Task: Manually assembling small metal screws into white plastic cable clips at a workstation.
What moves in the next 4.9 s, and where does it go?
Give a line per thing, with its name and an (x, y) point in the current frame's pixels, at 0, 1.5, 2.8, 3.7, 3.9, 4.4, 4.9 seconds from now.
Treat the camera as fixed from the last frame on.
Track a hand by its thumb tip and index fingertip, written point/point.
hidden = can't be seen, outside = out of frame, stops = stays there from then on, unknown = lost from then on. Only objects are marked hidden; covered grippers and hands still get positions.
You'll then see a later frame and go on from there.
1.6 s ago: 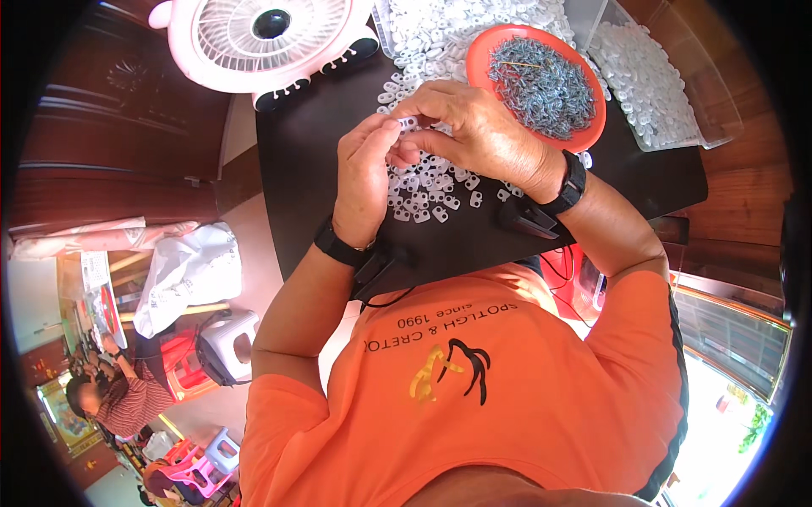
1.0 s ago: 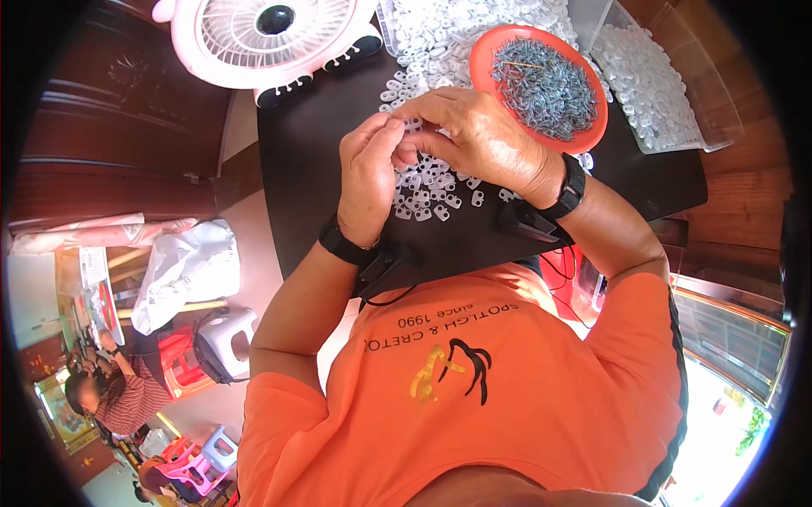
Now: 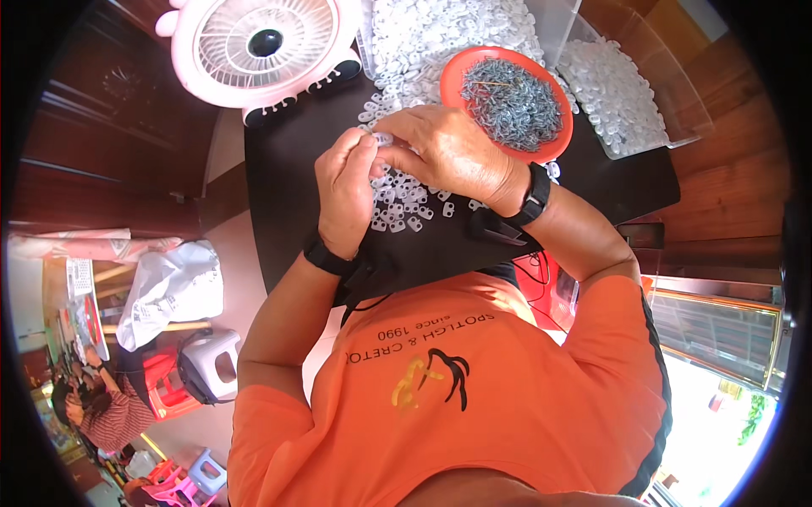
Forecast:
white plastic clip assembly: (382, 139) (467, 26) hidden hidden hidden hidden hidden
white plastic clip plate: hidden hidden hidden (415, 225) (417, 225) (401, 184) (382, 139)
left hand: (370, 135)/(384, 150) (362, 138)/(375, 156) (354, 123)/(366, 135) (349, 120)/(362, 131) (352, 122)/(363, 132) (376, 134)/(399, 150) (379, 144)/(394, 153)
right hand: (388, 158)/(382, 132) (463, 46)/(474, 21) (460, 84)/(459, 77) (427, 236)/(419, 221) (425, 231)/(423, 216) (396, 139)/(394, 131) (399, 146)/(398, 134)

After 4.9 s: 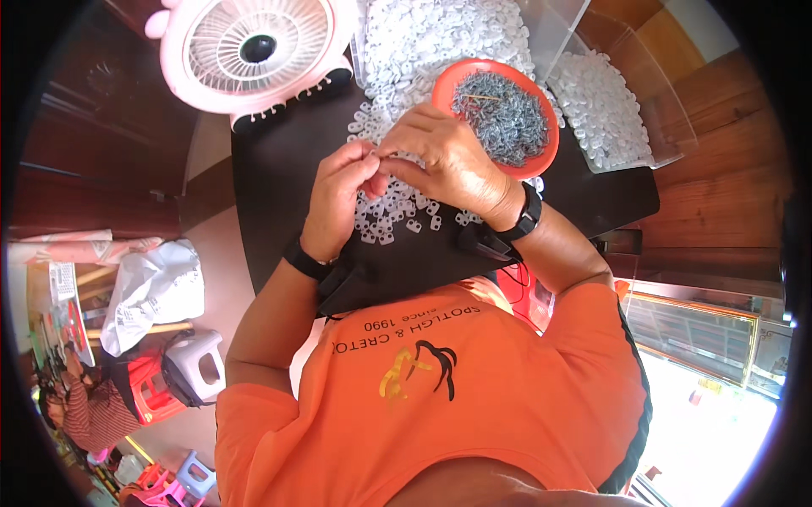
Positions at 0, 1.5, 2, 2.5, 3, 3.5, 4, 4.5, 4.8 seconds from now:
white plastic clip plate: (376, 151) (367, 150) (371, 149) (371, 149) (371, 147) (372, 146) (373, 147) (386, 153) (405, 166)
small metal screw: hidden hidden hidden hidden hidden hidden hidden (434, 118) (406, 154)
left hand: (372, 155)/(386, 164) (366, 153)/(375, 170) (368, 151)/(378, 166) (370, 152)/(378, 165) (370, 151)/(377, 165) (372, 152)/(377, 168) (373, 153)/(378, 167) (382, 159)/(384, 164) (401, 172)/(403, 169)
right hand: (392, 159)/(392, 147) (462, 102)/(462, 102) (462, 100)/(464, 99) (472, 89)/(468, 80) (475, 77)/(486, 83) (472, 84)/(478, 89) (473, 92)/(478, 94) (445, 107)/(447, 124) (406, 151)/(411, 164)

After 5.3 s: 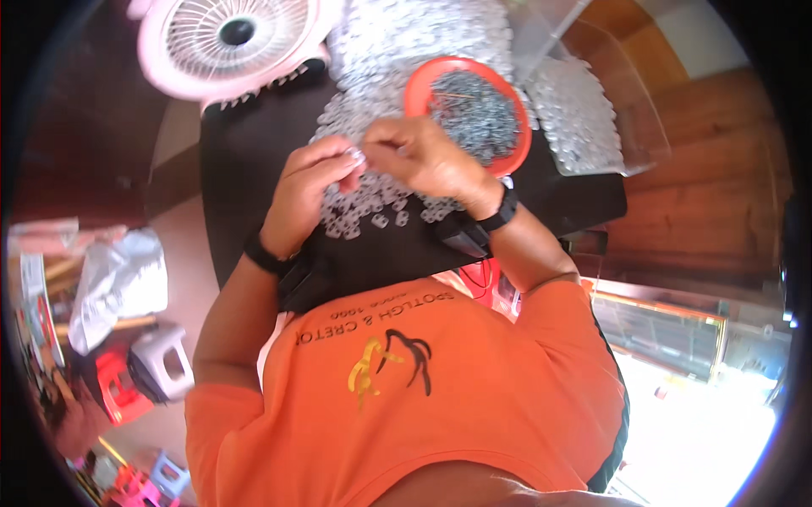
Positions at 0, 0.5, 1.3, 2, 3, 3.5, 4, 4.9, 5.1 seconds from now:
white plastic clip plate: (357, 156) (358, 137) (435, 83) (419, 103) (404, 130) (407, 130) (402, 130) (298, 120) (284, 121)
small metal screw: (370, 142) (365, 133) hidden hidden hidden (407, 123) (406, 125) (301, 112) (286, 113)
left hand: (352, 159)/(361, 173) (349, 135)/(361, 150) (433, 79)/(436, 95) (420, 104)/(418, 121) (403, 134)/(397, 148) (407, 131)/(402, 146) (404, 132)/(399, 150) (293, 120)/(305, 135) (282, 121)/(294, 135)
right hand: (371, 155)/(376, 160) (377, 146)/(382, 140) (471, 72)/(461, 83) (458, 94)/(450, 93) (421, 126)/(424, 123) (416, 125)/(419, 124) (422, 119)/(422, 119) (410, 139)/(409, 133) (401, 149)/(402, 142)

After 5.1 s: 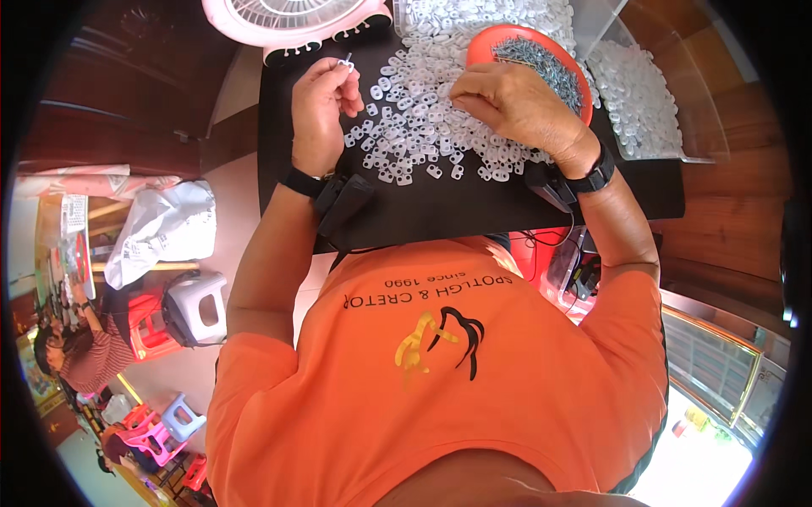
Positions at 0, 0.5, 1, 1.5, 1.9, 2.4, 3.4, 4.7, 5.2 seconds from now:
white plastic clip plate: (346, 66) (376, 79) (387, 85) (387, 87) (392, 92) (397, 97) (398, 100) hidden hidden
small metal screw: (349, 58) (376, 74) hidden hidden hidden hidden hidden hidden hidden
left hand: (344, 66)/(355, 79) (374, 80)/(380, 94) (378, 82)/(392, 98) (378, 86)/(392, 99) (387, 93)/(396, 107) (396, 100)/(398, 114) (397, 103)/(397, 120) (394, 102)/(412, 115) (393, 97)/(408, 116)
right hand: (462, 102)/(463, 96) (428, 110)/(431, 99) (413, 96)/(406, 87) (410, 95)/(400, 86) (420, 83)/(408, 77) (419, 85)/(407, 80) (413, 93)/(403, 86) (406, 117)/(398, 95) (406, 112)/(403, 98)

